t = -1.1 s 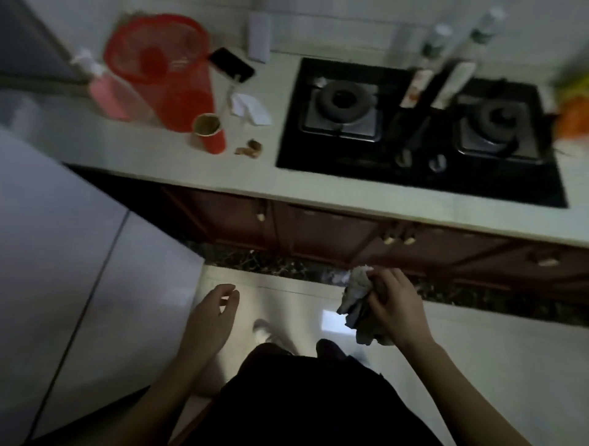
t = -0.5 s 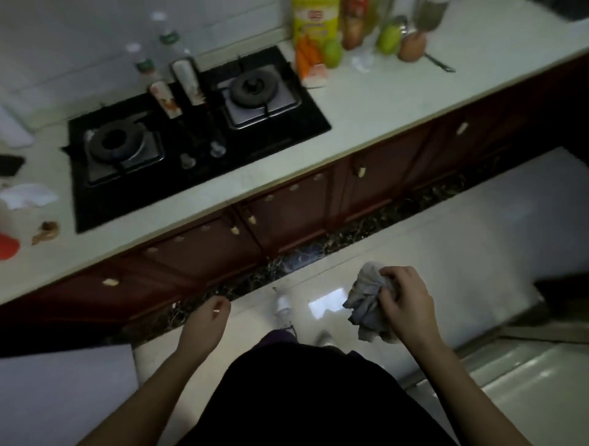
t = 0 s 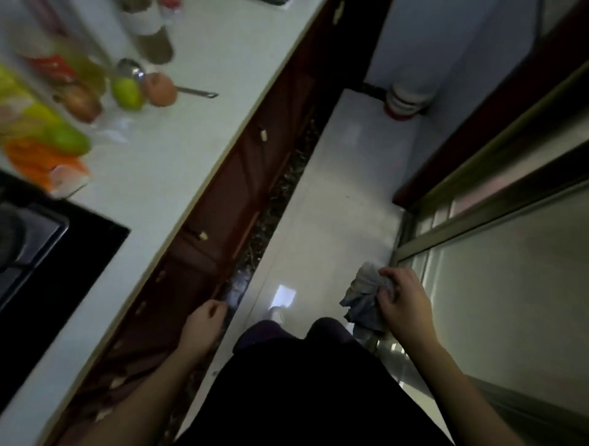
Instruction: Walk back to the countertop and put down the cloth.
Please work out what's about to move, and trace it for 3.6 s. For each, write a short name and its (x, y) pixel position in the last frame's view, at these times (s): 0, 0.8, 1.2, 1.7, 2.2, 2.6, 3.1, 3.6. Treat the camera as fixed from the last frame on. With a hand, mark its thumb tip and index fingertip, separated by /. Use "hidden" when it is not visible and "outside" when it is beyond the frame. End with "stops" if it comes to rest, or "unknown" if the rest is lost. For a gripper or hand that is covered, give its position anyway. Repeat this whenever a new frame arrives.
gray cloth: (365, 299) (406, 153) (414, 101) (399, 40) outside outside outside outside
left hand: (224, 307)/(229, 313) (276, 187)/(281, 194) (292, 137)/(294, 145) (316, 64)/(319, 67) (289, 79)/(296, 85) (258, 53)/(265, 52) (229, 43)/(235, 40) (216, 40)/(221, 37)
right hand: (383, 292)/(379, 275) (416, 146)/(414, 134) (425, 96)/(424, 84) (408, 42)/(405, 28) outside outside outside outside

